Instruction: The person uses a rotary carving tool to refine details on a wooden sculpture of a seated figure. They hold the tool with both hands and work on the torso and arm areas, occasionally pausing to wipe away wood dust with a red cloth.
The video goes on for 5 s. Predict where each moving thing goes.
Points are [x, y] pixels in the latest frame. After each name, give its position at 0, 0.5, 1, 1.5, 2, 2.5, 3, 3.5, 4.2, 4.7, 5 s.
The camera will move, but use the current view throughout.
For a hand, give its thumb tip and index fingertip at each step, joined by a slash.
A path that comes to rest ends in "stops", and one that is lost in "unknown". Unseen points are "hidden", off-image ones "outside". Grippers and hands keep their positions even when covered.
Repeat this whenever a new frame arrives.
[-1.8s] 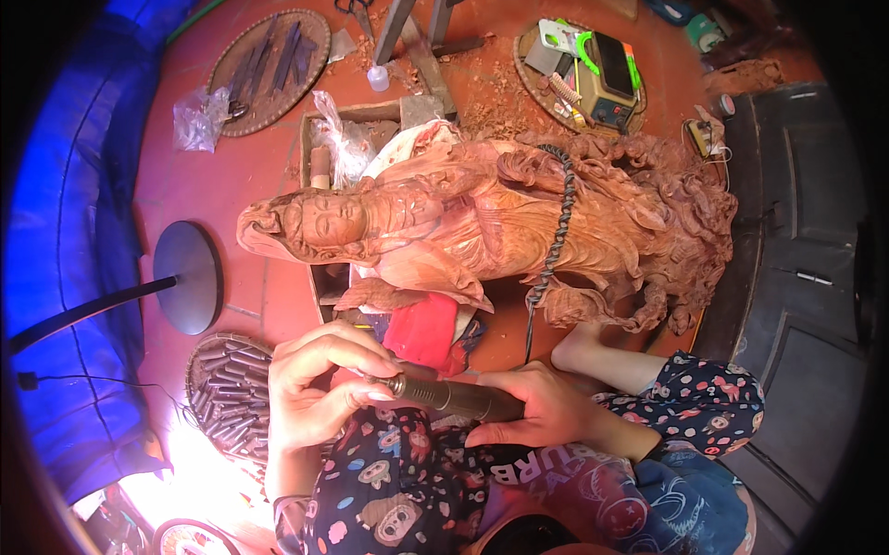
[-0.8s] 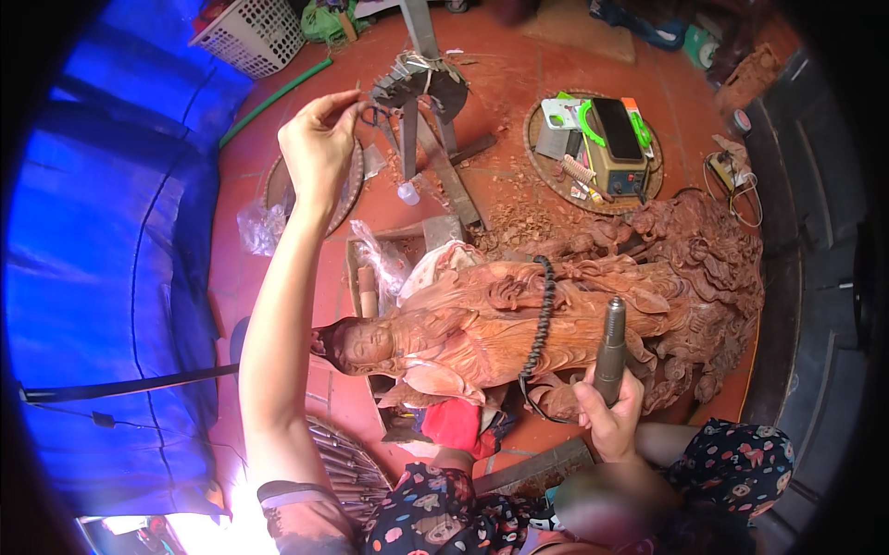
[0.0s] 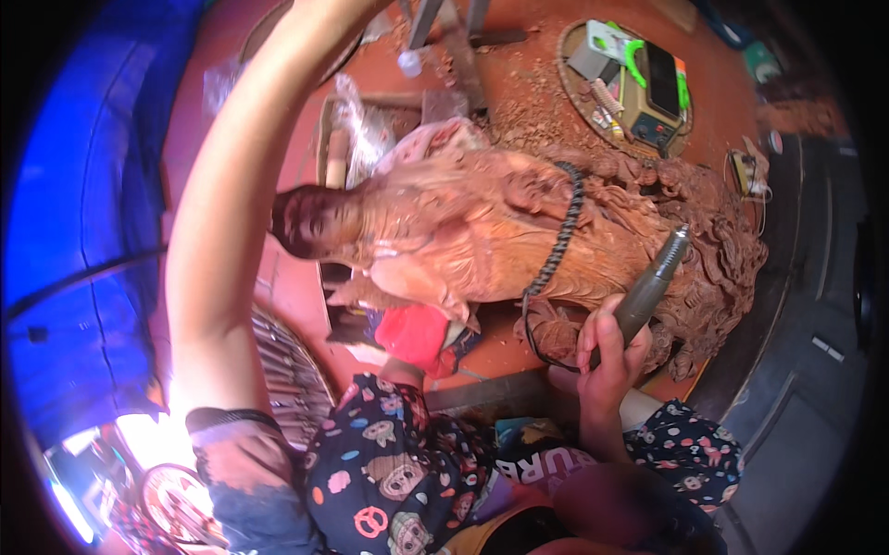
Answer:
dark green corded rotary carving tool: [640, 300] [657, 298] [652, 299] [638, 290] [635, 293] [654, 298] [655, 296] [640, 293] [396, 409] [412, 398] [427, 389]
round-tipped metal carving bit: hidden hidden hidden hidden hidden hidden hidden hidden [274, 366] [294, 350] [301, 349]
right hand: [599, 312]/[599, 315] [629, 307]/[619, 312] [624, 306]/[614, 312] [602, 309]/[598, 309] [595, 313]/[592, 313] [618, 312]/[613, 308] [623, 309]/[616, 306] [617, 312]/[609, 307] [387, 453]/[395, 411] [398, 439]/[399, 397] [412, 432]/[416, 391]

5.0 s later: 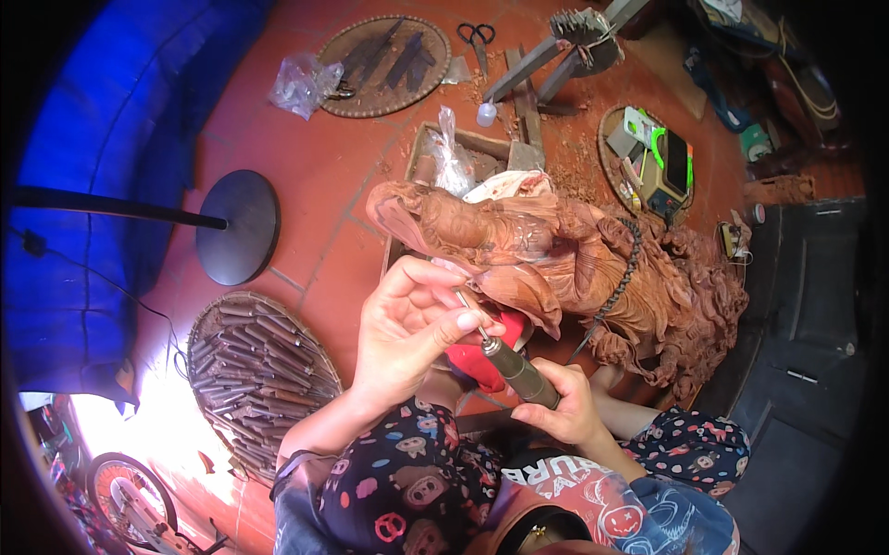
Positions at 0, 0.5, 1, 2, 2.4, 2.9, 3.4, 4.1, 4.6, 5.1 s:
dark green corded rotary carving tool: [524, 376] [520, 353] [530, 355] [523, 356] [515, 314] [478, 330] [383, 335] [486, 314] [627, 376] [620, 379]
round-tipped metal carving bit: [471, 312] [475, 299] [474, 299] [471, 299] [447, 234] [375, 247] [269, 281] [391, 221] [589, 304] [573, 318]
left hand: [469, 318]/[456, 277] [468, 308]/[449, 282] [485, 316]/[466, 291] [509, 356]/[528, 283] [513, 331]/[507, 277] [398, 300]/[420, 268] [293, 321]/[317, 280] [412, 273]/[444, 260] [606, 331]/[627, 349] [588, 344]/[604, 372]
right hand: [507, 415]/[509, 380] [511, 398]/[510, 375] [514, 398]/[522, 379] [532, 399]/[514, 400] [512, 356]/[523, 328] [549, 321]/[540, 301] [668, 196]/[664, 181] [656, 209]/[667, 203] [578, 424]/[664, 327] [582, 376]/[604, 333]

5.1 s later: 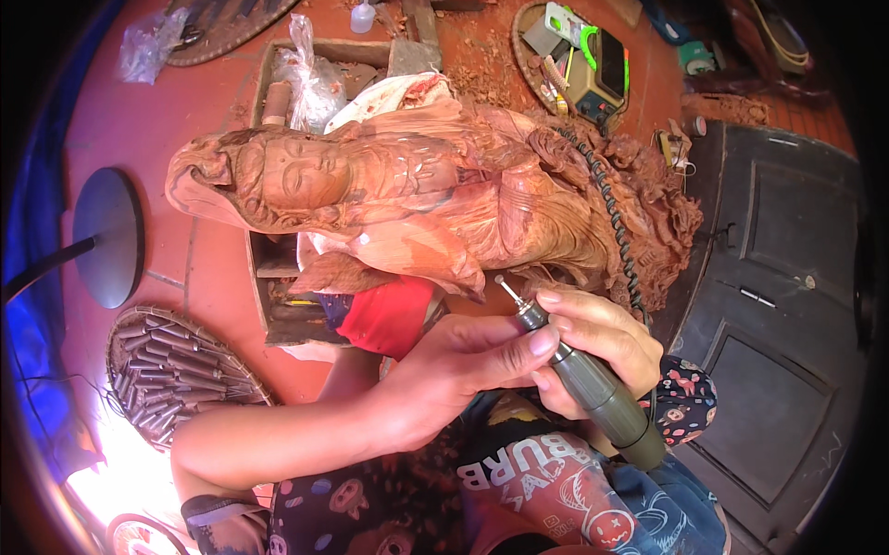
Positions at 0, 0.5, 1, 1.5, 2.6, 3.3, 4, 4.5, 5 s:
dark green corded rotary carving tool: [588, 377] [571, 343] [573, 336] [574, 334] [573, 336] [568, 341] [555, 344] [565, 338] [547, 348]
round-tipped metal carving bit: [507, 289] [499, 233] [497, 229] [499, 226] [494, 229] [488, 234] [478, 240] [492, 230] [470, 242]
left hand: [535, 331]/[560, 355] [551, 315]/[552, 331] [552, 303]/[553, 321] [547, 299]/[556, 311] [540, 305]/[558, 303] [538, 307]/[549, 311] [533, 310]/[542, 318] [543, 304]/[546, 323] [526, 319]/[534, 323]
right hand: [531, 374]/[560, 315] [511, 310]/[536, 256] [509, 301]/[534, 250] [513, 296]/[535, 245] [502, 302]/[529, 247] [491, 315]/[524, 251] [486, 320]/[513, 260] [497, 311]/[528, 249] [484, 320]/[511, 261]

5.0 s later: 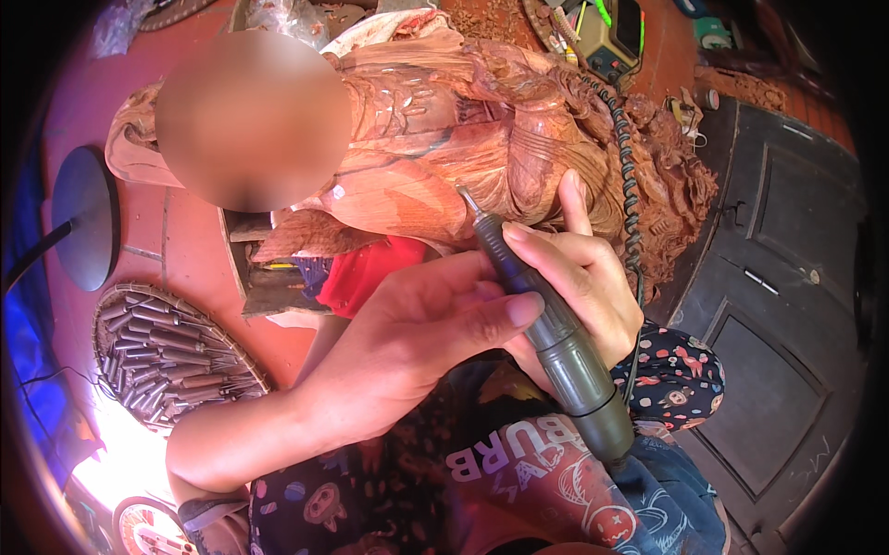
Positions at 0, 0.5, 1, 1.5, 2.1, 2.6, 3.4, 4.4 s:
dark green corded rotary carving tool: [558, 333] [560, 333] [578, 321] [557, 334] [573, 326] stops
round-tipped metal carving bit: [467, 198] [467, 198] [499, 183] [467, 200] [485, 194] [482, 195] [498, 191] [488, 197]
left hand: [536, 298]/[543, 300] [537, 298]/[547, 298] [540, 285]/[553, 288] [529, 298]/[545, 302] [547, 290]/[554, 295] [541, 291]/[551, 292] [557, 289]/[562, 298] [546, 291]/[562, 288]
right hand: [482, 294]/[519, 224] [480, 296]/[512, 229] [498, 279]/[541, 212] [476, 307]/[518, 225] [486, 292]/[531, 219] [483, 303]/[528, 219] [497, 289]/[545, 216] [485, 313]/[538, 222]

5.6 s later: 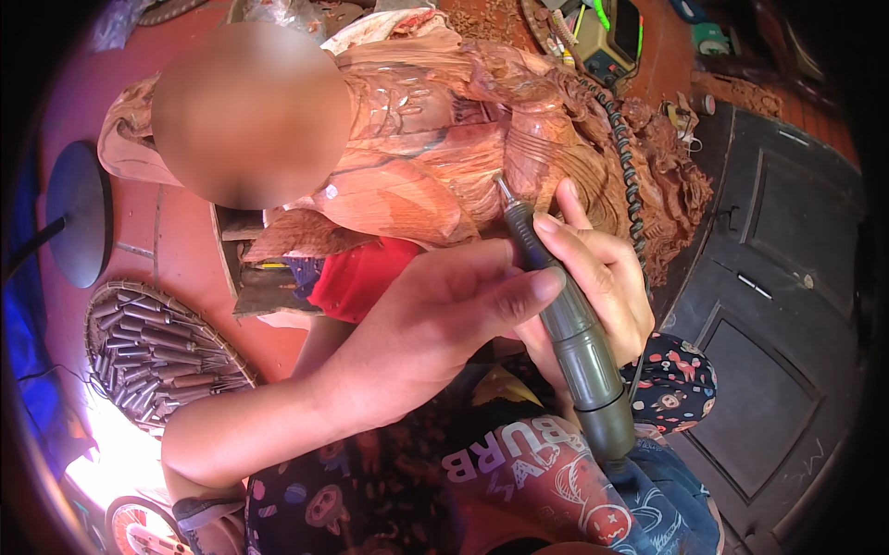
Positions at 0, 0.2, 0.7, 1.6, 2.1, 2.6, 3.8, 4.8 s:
dark green corded rotary carving tool: [574, 329] [562, 319] [561, 317] [563, 328] [564, 321] [569, 317] [609, 309] [596, 311]
round-tipped metal carving bit: [503, 186] [503, 176] [499, 175] [492, 192] [499, 185] [501, 180] [505, 196] [491, 203]
left hand: [546, 276]/[557, 300] [535, 267]/[555, 289] [528, 254]/[554, 282] [528, 273]/[549, 293] [533, 261]/[555, 289] [536, 259]/[553, 281] [574, 295]/[566, 315] [564, 292]/[562, 315]
right hand: [498, 286]/[542, 216] [500, 278]/[538, 212] [498, 273]/[537, 206] [498, 277]/[535, 217] [504, 273]/[537, 214] [501, 278]/[547, 206] [524, 286]/[563, 210] [519, 280]/[545, 218]

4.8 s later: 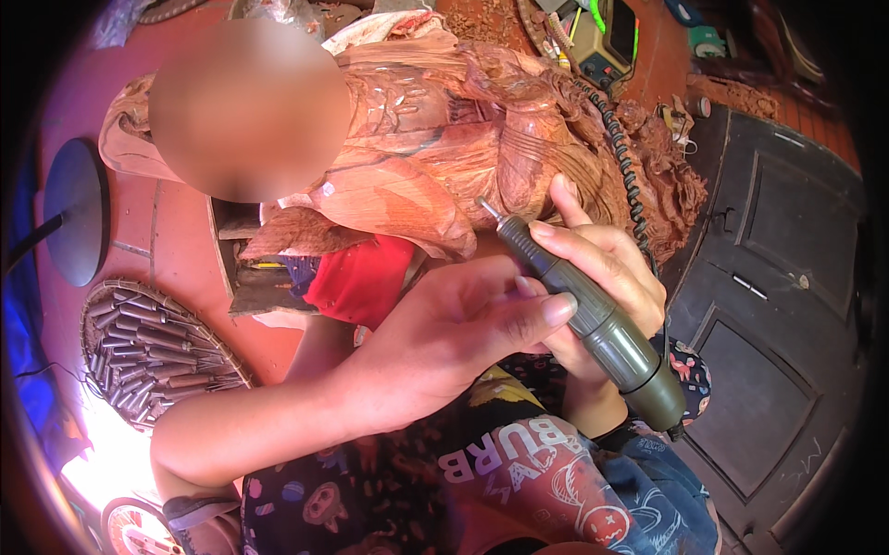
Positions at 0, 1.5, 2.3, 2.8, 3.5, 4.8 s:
dark green corded rotary carving tool: [593, 316] [586, 318] [584, 322] [580, 315] [582, 317] [556, 338]
round-tipped metal carving bit: [489, 210] [486, 209] [482, 212] [500, 183] [494, 193] [484, 207]
left hand: [561, 297]/[559, 320] [557, 296]/[548, 324] [554, 298]/[547, 323] [553, 272]/[548, 307] [553, 280]/[547, 316] [512, 280]/[537, 285]
right hand: [516, 286]/[542, 224] [509, 306]/[537, 227] [505, 303]/[535, 230] [509, 267]/[544, 210] [506, 292]/[540, 219] [489, 277]/[526, 243]

